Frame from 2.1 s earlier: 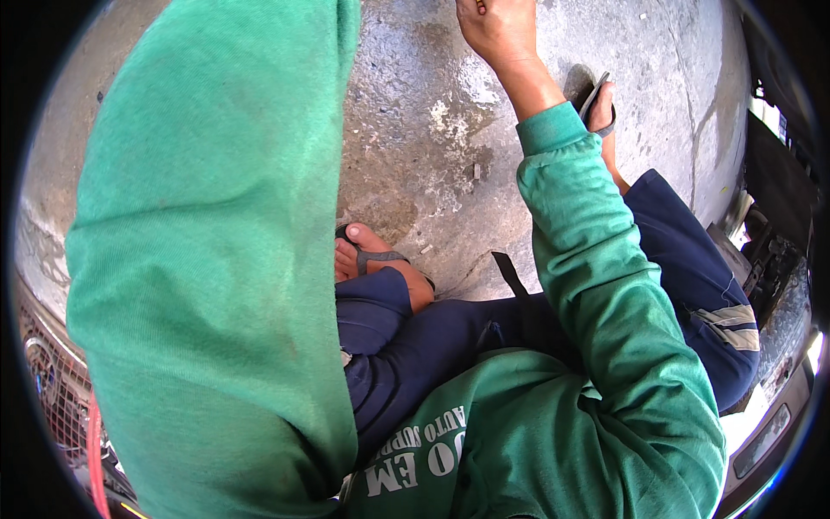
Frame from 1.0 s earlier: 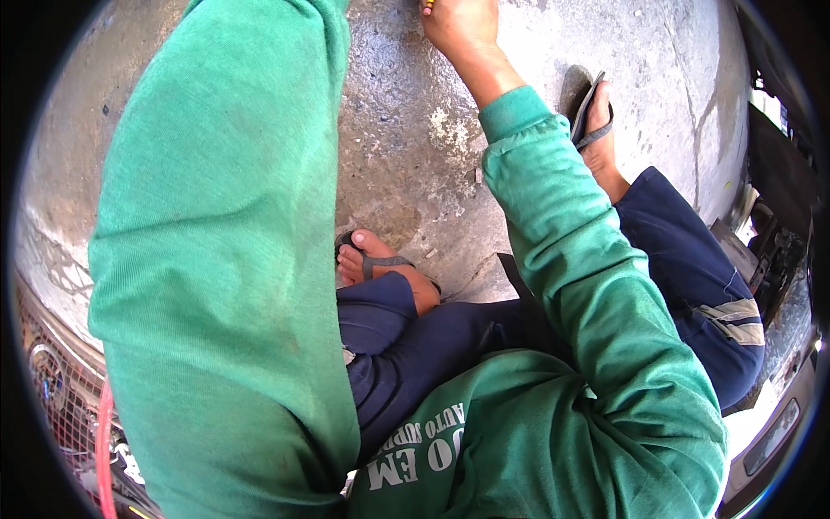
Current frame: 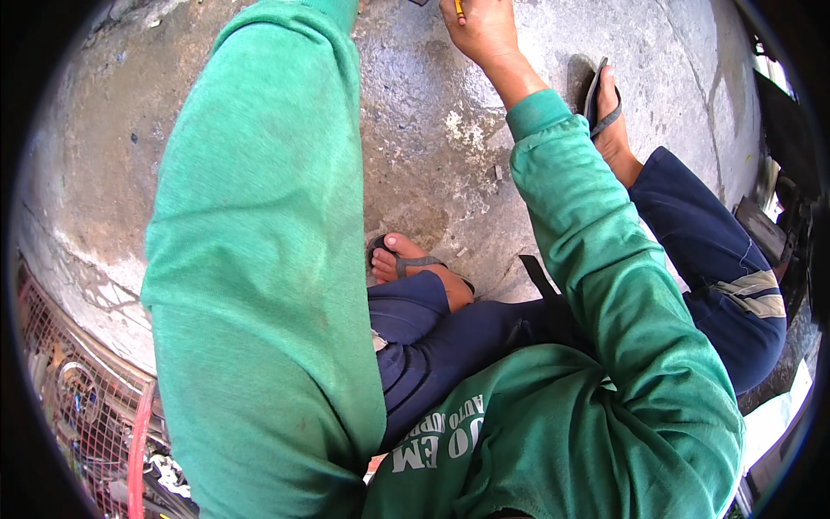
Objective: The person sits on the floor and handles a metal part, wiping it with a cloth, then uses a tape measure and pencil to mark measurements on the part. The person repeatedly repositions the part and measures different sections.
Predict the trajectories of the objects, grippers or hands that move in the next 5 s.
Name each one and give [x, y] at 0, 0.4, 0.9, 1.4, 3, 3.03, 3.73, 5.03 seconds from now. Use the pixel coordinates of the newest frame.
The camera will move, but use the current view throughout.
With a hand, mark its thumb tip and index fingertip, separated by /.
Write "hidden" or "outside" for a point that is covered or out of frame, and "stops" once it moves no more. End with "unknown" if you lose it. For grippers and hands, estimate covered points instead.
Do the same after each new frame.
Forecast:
yellow pencil: [459, 10] [479, 23] [470, 16] [443, 9] [425, 3] [425, 3] outside outside
right hand: outside [470, 9]/outside [447, 7]/[444, 4] [439, 0]/outside outside outside outside outside

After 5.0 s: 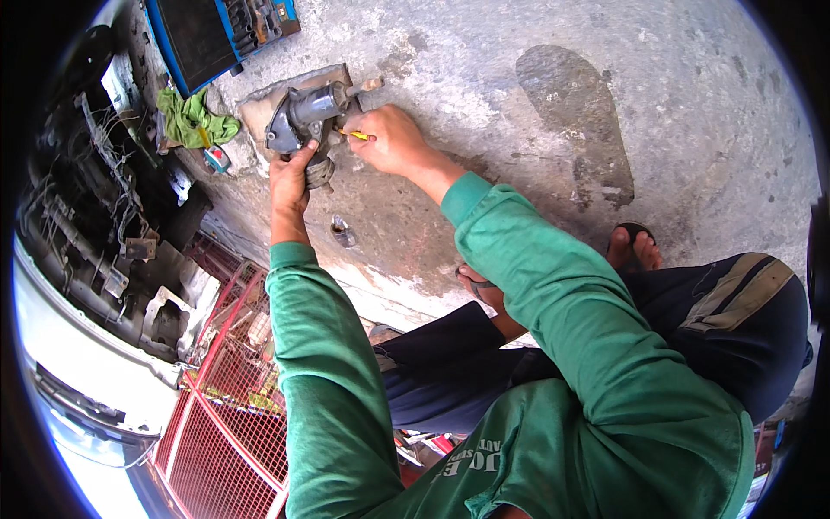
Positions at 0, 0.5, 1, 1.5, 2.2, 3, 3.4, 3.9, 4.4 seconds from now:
yellow pencil: [357, 134] [351, 128] [354, 123] [382, 125] [134, 220] [216, 159] [269, 109] [288, 101] [292, 98]
dark metal housing with shafts: [303, 114] [304, 115] [305, 118] [322, 106] [300, 129] [300, 129] [315, 113] [334, 94] [340, 81]
left hand: [314, 142]/[305, 129] [314, 143]/[305, 131] [318, 142]/[309, 134] [333, 128]/[326, 129] [276, 115]/[293, 100] [254, 154]/[263, 149] [293, 148]/[292, 141] [291, 126]/[295, 106] [295, 109]/[297, 86]
right hand: [352, 140]/[349, 133] [344, 131]/[342, 124] [343, 127]/[346, 122] [377, 137]/[368, 127] [128, 231]/[129, 200] [229, 164]/[231, 152] [277, 114]/[280, 107] [298, 107]/[301, 99] [302, 103]/[305, 97]

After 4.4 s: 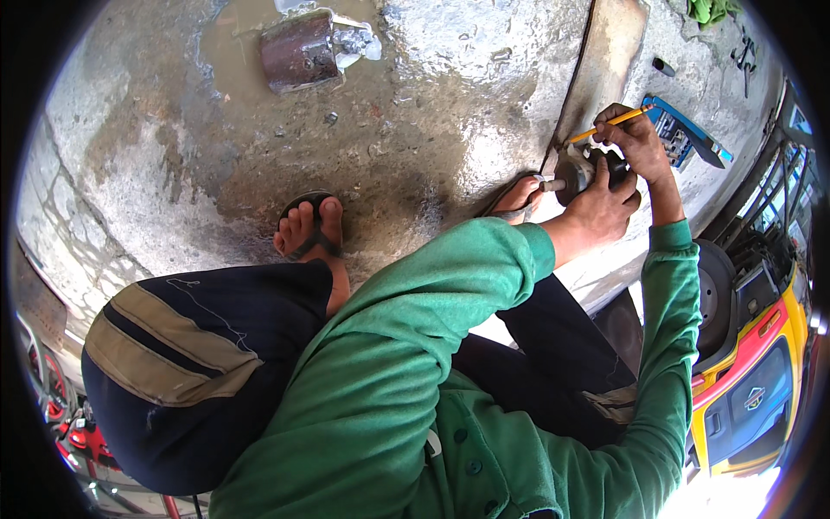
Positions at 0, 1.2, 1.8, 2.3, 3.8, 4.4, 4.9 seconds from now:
yellow pencil: [610, 123] [605, 126] [612, 125] [604, 121] [587, 113] [605, 121] [721, 256]
left hand: [617, 224]/[619, 208] [619, 223]/[617, 206] [621, 223]/[619, 206] [617, 225]/[616, 209] [620, 216]/[630, 195] [618, 224]/[617, 209] [622, 196]/[641, 184]
right hand: [600, 129]/[598, 126] [596, 126]/[596, 127] [598, 127]/[598, 127] [593, 125]/[593, 125] [576, 120]/[579, 116] [595, 123]/[594, 121] [725, 256]/[715, 243]

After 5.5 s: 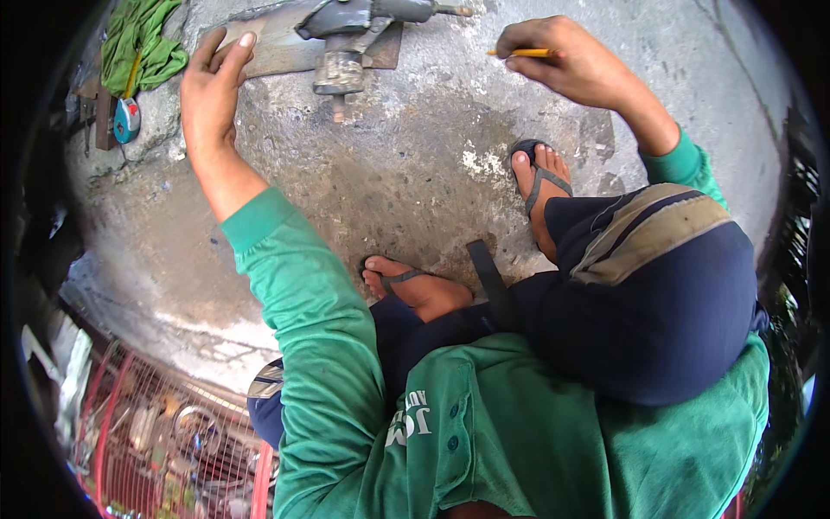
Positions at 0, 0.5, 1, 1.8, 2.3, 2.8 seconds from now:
yellow pencil: [527, 53] [483, 69] outside hidden hidden hidden
left hand: [251, 38]/[225, 34] [273, 86]/[227, 79] [496, 320]/[489, 296] [410, 469]/[409, 456] [297, 21]/outside [315, 49]/outside
right hand: [508, 63]/[506, 52] [475, 81]/[461, 67] outside outside [528, 182]/[548, 160] [587, 37]/[565, 29]

